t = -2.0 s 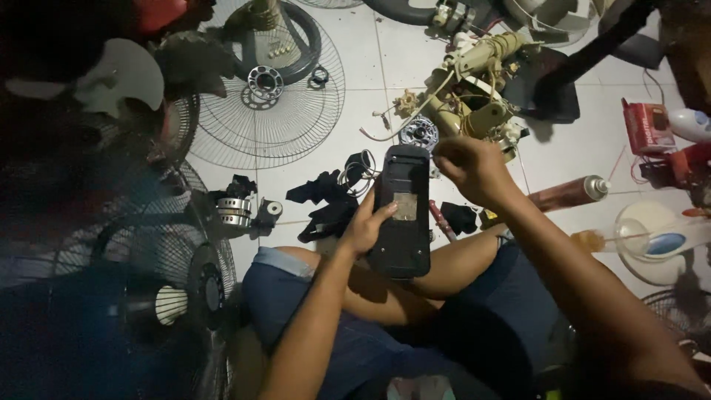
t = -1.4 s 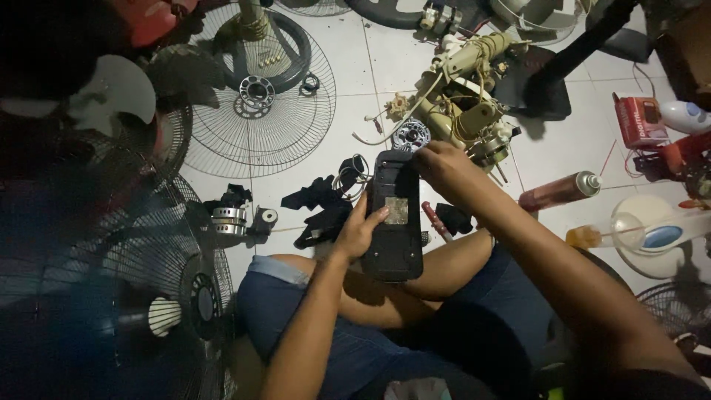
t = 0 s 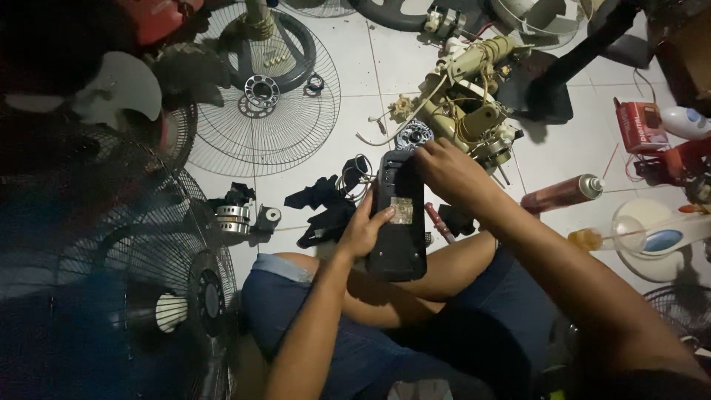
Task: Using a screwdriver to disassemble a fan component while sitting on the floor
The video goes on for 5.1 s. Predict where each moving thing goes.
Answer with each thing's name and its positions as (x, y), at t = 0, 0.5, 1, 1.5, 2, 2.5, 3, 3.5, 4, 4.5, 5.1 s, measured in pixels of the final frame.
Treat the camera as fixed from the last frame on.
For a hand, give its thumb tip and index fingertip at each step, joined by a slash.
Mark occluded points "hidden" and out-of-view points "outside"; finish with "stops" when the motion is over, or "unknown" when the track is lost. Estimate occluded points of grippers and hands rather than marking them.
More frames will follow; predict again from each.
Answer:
black plastic fan switch housing: (398, 214) (394, 210) (383, 209) (375, 203) (380, 212) (382, 213) (383, 215) stops
red-handled screwdriver with checkered grip: (429, 238) (429, 238) (421, 226) (471, 200) (417, 172) (402, 173) (393, 179) stops
left hand: (391, 207)/(386, 179) (387, 207)/(377, 180) (370, 203)/(347, 180) (368, 180)/(351, 170) (371, 190)/(362, 178) (373, 192)/(366, 176) (375, 196)/(373, 180) (373, 198)/(374, 180) (376, 196)/(373, 179) (371, 197)/(371, 175) (375, 196)/(367, 182)
right hand: (425, 170)/(424, 168) (445, 145)/(456, 156) (415, 237)/(411, 231) (473, 209)/(485, 193) (412, 172)/(429, 157) (402, 170)/(420, 158) (403, 183)/(407, 165) (410, 178)/(412, 162) (409, 180)/(414, 162) (403, 185)/(411, 172) (411, 183)/(409, 152)

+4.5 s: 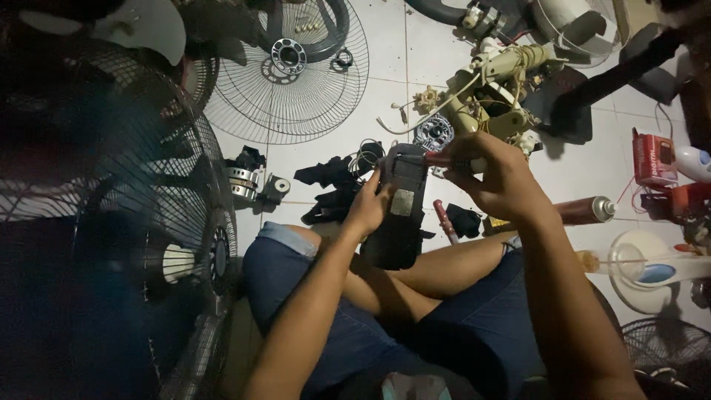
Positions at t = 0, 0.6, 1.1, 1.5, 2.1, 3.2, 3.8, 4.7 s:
right hand: (438, 174)/(450, 160) (444, 173)/(450, 140) (441, 171)/(457, 126) (434, 168)/(455, 132) (434, 163)/(458, 128) (446, 169)/(453, 132) (444, 159)/(455, 130) (443, 164)/(456, 141)

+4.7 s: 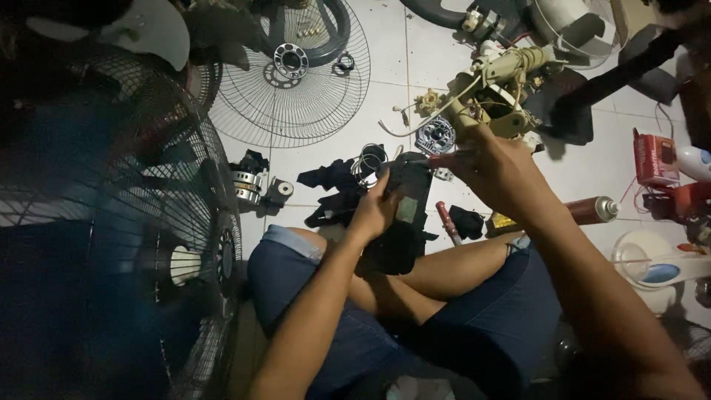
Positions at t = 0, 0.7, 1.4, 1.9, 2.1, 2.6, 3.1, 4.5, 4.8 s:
black plastic fan switch housing: (403, 212) (403, 212) (399, 207) (395, 204) stops
red-handled screwdriver with checkered grip: (443, 161) (444, 161) (449, 166) (455, 168) (467, 170) (470, 168) (468, 168) (472, 161) (472, 163)
right hand: (447, 166)/(460, 142) (447, 166)/(459, 149) (457, 179)/(440, 167) (456, 177)/(452, 164) (472, 179)/(467, 168) (470, 174)/(465, 169) (473, 173)/(471, 171) (490, 172)/(491, 153) (484, 164)/(490, 150)

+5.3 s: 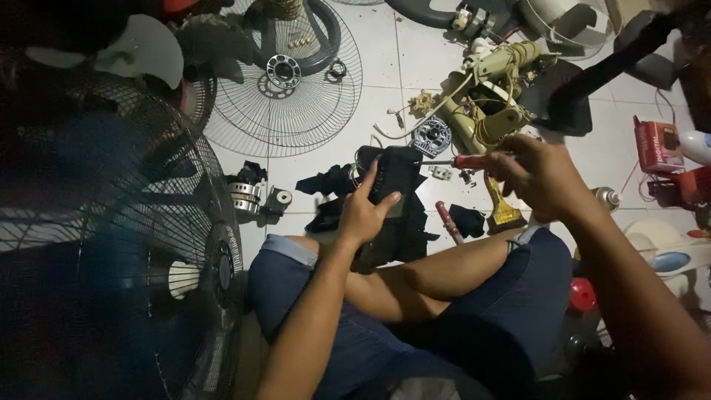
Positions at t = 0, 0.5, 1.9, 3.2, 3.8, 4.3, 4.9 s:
black plastic fan switch housing: (388, 203) (388, 192) (386, 180) (385, 180) (384, 180) (386, 179) (390, 182)
red-handled screwdriver with checkered grip: (470, 162) (477, 175) (479, 201) (476, 191) stops
left hand: (396, 195)/(377, 160) (398, 194)/(381, 153) (399, 199)/(389, 155) (395, 200)/(385, 156) (394, 199)/(384, 155) (396, 200)/(385, 155) (399, 201)/(391, 155)
right hand: (494, 158)/(492, 155) (500, 187)/(505, 172) (495, 193)/(484, 209) (479, 207)/(490, 186) (478, 212)/(484, 190) (480, 223)/(486, 193) (482, 214)/(487, 190)

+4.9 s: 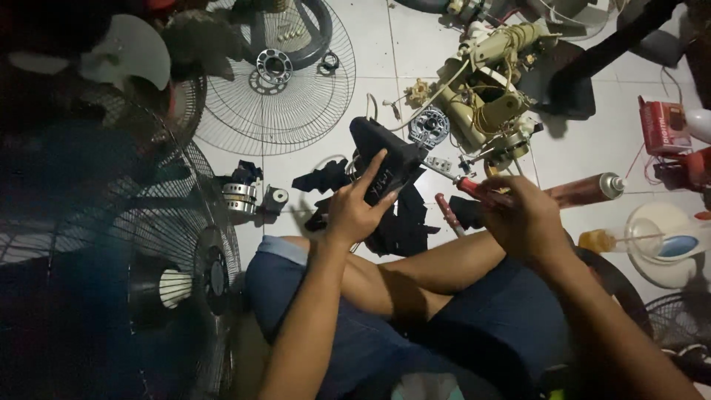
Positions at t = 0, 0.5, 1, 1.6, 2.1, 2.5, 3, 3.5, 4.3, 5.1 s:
right hand: (479, 206)/(484, 182) (472, 212)/(484, 181) (483, 203)/(491, 179) (478, 216)/(484, 180) (481, 190)/(474, 190) (478, 201)/(480, 190) (475, 210)/(483, 186) (481, 207)/(489, 190) (476, 209)/(483, 192) (472, 190)/(480, 211)

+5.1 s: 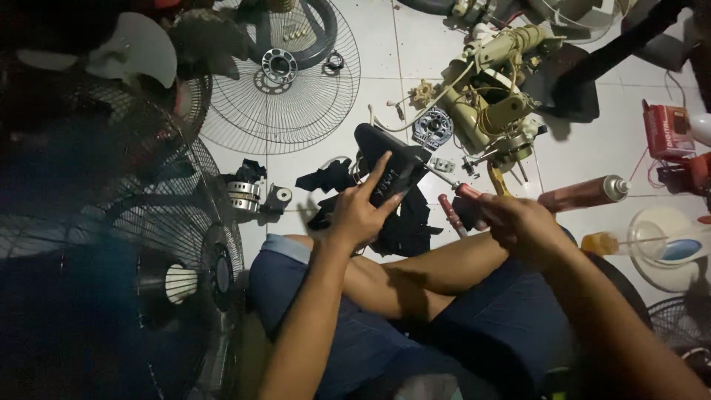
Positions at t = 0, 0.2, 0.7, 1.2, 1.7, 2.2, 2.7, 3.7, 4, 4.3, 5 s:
black plastic fan switch housing: (387, 177) (389, 178) (389, 180) (395, 185) (390, 202) (384, 203) (389, 203) (375, 183) (370, 178) (368, 188) (374, 188)
red-handled screwdriver with checkered grip: (469, 193) (468, 197) (474, 195) (482, 198) (540, 211) (521, 218) (520, 248) (440, 201) (422, 194) (431, 205) (431, 205)
left hand: (398, 201)/(389, 154) (396, 199)/(386, 151) (399, 204)/(393, 157) (400, 200)/(389, 151) (386, 190)/(378, 170) (377, 180)/(369, 173) (392, 191)/(382, 181) (379, 174)/(371, 170) (374, 172)/(366, 165) (371, 183)/(364, 178) (377, 182)/(367, 179)
right hand: (475, 192)/(483, 213) (475, 215)/(467, 214) (477, 198)/(479, 200) (480, 206)/(483, 195) (534, 221)/(540, 211) (504, 227)/(511, 217) (494, 251)/(501, 232) (431, 215)/(433, 206) (413, 215)/(418, 205) (462, 173)/(461, 171) (452, 170)/(446, 165)

